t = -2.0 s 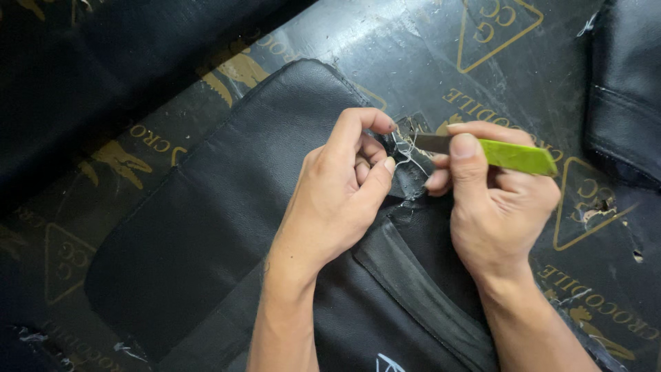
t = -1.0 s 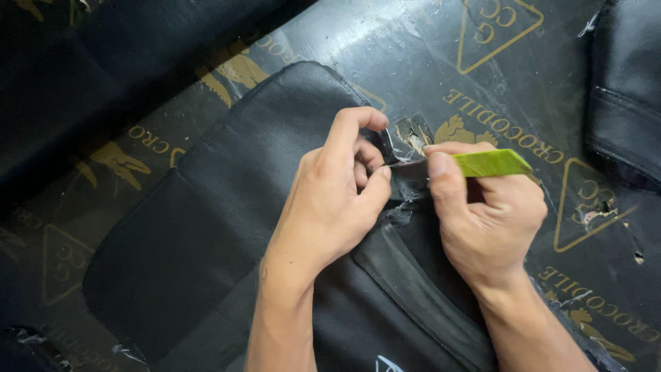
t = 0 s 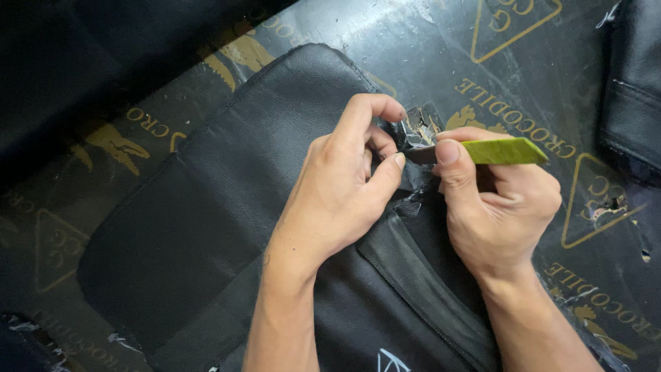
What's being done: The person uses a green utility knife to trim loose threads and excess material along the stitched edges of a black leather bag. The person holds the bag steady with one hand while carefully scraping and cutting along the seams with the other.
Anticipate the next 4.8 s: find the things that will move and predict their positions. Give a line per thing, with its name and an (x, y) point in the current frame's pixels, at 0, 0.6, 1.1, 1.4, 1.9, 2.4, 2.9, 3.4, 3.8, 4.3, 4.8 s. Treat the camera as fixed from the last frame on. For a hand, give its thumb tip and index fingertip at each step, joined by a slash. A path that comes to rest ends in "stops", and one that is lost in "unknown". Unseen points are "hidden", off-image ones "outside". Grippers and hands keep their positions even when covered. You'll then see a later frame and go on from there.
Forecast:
green utility knife: (477, 152) (520, 124) (500, 121) (510, 136) (440, 154) (460, 149) (470, 153) (459, 159) (461, 152) (483, 131) (483, 109)
left hand: (402, 157)/(397, 113) (406, 160)/(400, 117) (412, 151)/(407, 99) (411, 139)/(415, 95) (403, 150)/(402, 114) (396, 130)/(389, 94) (409, 138)/(394, 136) (405, 133)/(394, 133) (401, 118)/(397, 113) (453, 139)/(430, 141) outside/(568, 340)
right hand: (446, 143)/(449, 137) (507, 117)/(493, 106) (481, 143)/(510, 87) (479, 125)/(496, 100) (413, 156)/(422, 125) (426, 154)/(438, 129) (437, 151)/(453, 134) (415, 166)/(446, 135) (426, 159)/(446, 130) (535, 157)/(477, 109) (481, 128)/(483, 86)

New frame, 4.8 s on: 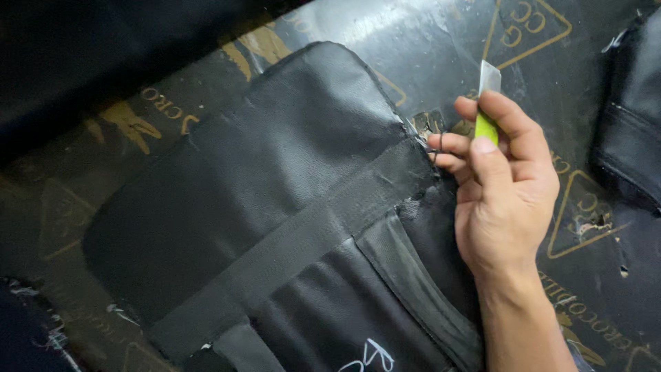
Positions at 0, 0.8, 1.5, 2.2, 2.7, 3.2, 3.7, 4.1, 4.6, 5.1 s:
green utility knife: (486, 119) (489, 121) (485, 130) (468, 159) (433, 161) (463, 163) (525, 148) (456, 166) (441, 164) (507, 162)
left hand: outside/(544, 342) (449, 195)/(400, 159) (424, 162)/(402, 161) (407, 157)/(388, 155) (402, 147)/(393, 148) (421, 151)/(382, 126) (411, 164)/(400, 131) (407, 150)/(397, 150) (403, 155)/(396, 154) (402, 146)/(394, 148)
right hand: (483, 138)/(489, 97) (484, 134)/(511, 104) (484, 137)/(490, 112) (462, 160)/(468, 146) (413, 156)/(420, 139) (430, 147)/(431, 144) (494, 127)/(486, 129) (426, 156)/(429, 137) (418, 155)/(416, 146) (519, 143)/(491, 127)

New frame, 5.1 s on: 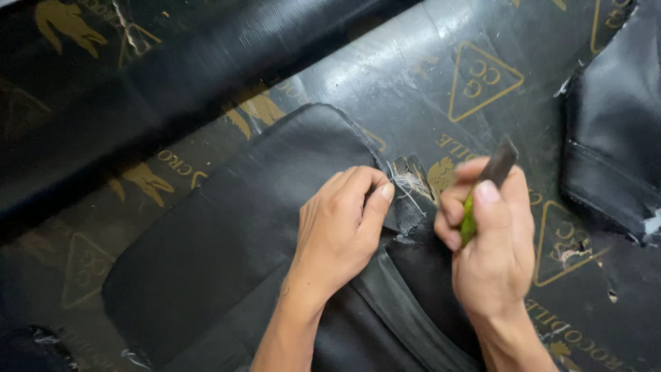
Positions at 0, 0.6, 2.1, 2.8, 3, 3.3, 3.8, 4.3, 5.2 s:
green utility knife: (482, 196) (418, 215) (407, 218) (429, 216) (422, 223) (411, 226) (403, 226) (403, 225) (405, 231)
right hand: (490, 179)/(465, 165) (411, 215)/(418, 217) (404, 219)/(414, 228) (428, 199)/(429, 180) (420, 203)/(424, 181) (405, 214)/(423, 180) (400, 217)/(406, 183) (397, 215)/(402, 182) (400, 220)/(405, 188)

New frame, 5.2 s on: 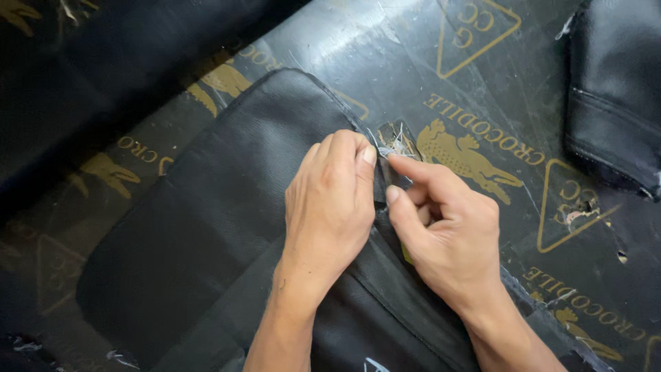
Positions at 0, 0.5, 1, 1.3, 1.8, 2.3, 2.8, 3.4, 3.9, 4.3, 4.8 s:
green utility knife: (398, 205) (393, 196) (387, 188) (394, 199) (393, 201) (395, 196) (419, 180) (396, 185) (396, 185) (400, 191) (406, 191)
left hand: (369, 148)/(363, 153) (367, 148)/(362, 154) (366, 149)/(361, 154) (363, 146)/(358, 152) (366, 151)/(360, 154) (364, 150)/(359, 155) (391, 154)/(364, 156) (369, 155)/(364, 155) (368, 154)/(363, 156) (366, 153)/(360, 156) (371, 163)/(372, 148)
right hand: (391, 193)/(394, 159) (390, 185)/(393, 150) (387, 187)/(391, 154) (391, 191)/(392, 159) (388, 189)/(393, 153) (392, 182)/(399, 146) (420, 161)/(435, 125) (396, 183)/(398, 152) (396, 179)/(398, 148) (396, 179)/(398, 148) (403, 173)/(411, 141)

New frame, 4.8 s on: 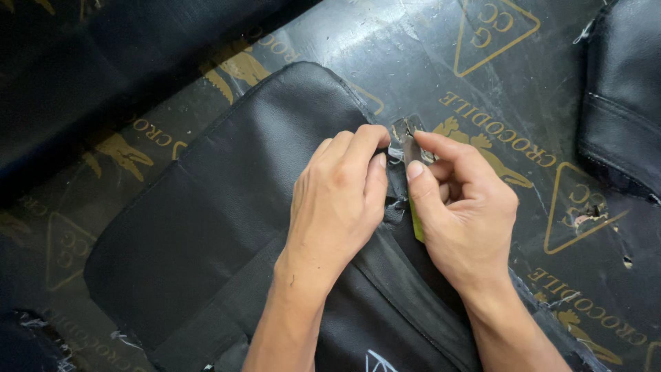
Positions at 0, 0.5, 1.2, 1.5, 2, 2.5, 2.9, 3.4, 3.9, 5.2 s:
green utility knife: (415, 188) (412, 189) (416, 186) (409, 185) (410, 178) (402, 176) (399, 174) (399, 173) (446, 170) (498, 152)
left hand: (382, 158)/(384, 144) (381, 158)/(383, 144) (392, 152)/(384, 145) (385, 148)/(380, 147) (380, 150)/(377, 145) (381, 148)/(376, 144) (379, 149)/(373, 145) (371, 145)/(366, 143) (412, 162)/(382, 135) (402, 162)/(383, 152)
right hand: (413, 170)/(423, 138) (409, 171)/(416, 142) (416, 166)/(425, 136) (408, 173)/(413, 142) (408, 171)/(414, 140) (401, 171)/(405, 141) (399, 170)/(403, 140) (401, 170)/(405, 142) (456, 149)/(472, 120) (511, 135)/(510, 126)

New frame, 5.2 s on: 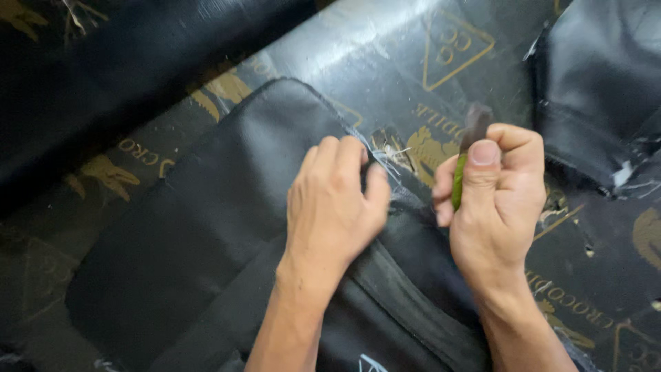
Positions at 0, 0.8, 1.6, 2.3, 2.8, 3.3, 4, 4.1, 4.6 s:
green utility knife: (468, 157) (441, 134) (448, 105) (524, 319) (493, 288) outside outside outside outside
black leather bag panel with straps: (284, 256) (282, 254) (281, 255) (267, 299) (270, 309) (304, 333) (311, 356) stops
left hand: (382, 170)/(364, 162) (367, 170)/(361, 166) (352, 149)/(357, 153) (412, 250)/(423, 235) (417, 260)/(412, 252) outside outside outside outside
right hand: (478, 141)/(476, 133) (454, 138)/(405, 126) (441, 125)/(424, 99) (499, 317)/(510, 282) (483, 292)/(473, 268) outside/(503, 362) outside/(498, 356) outside/(494, 358) outside/(493, 363)

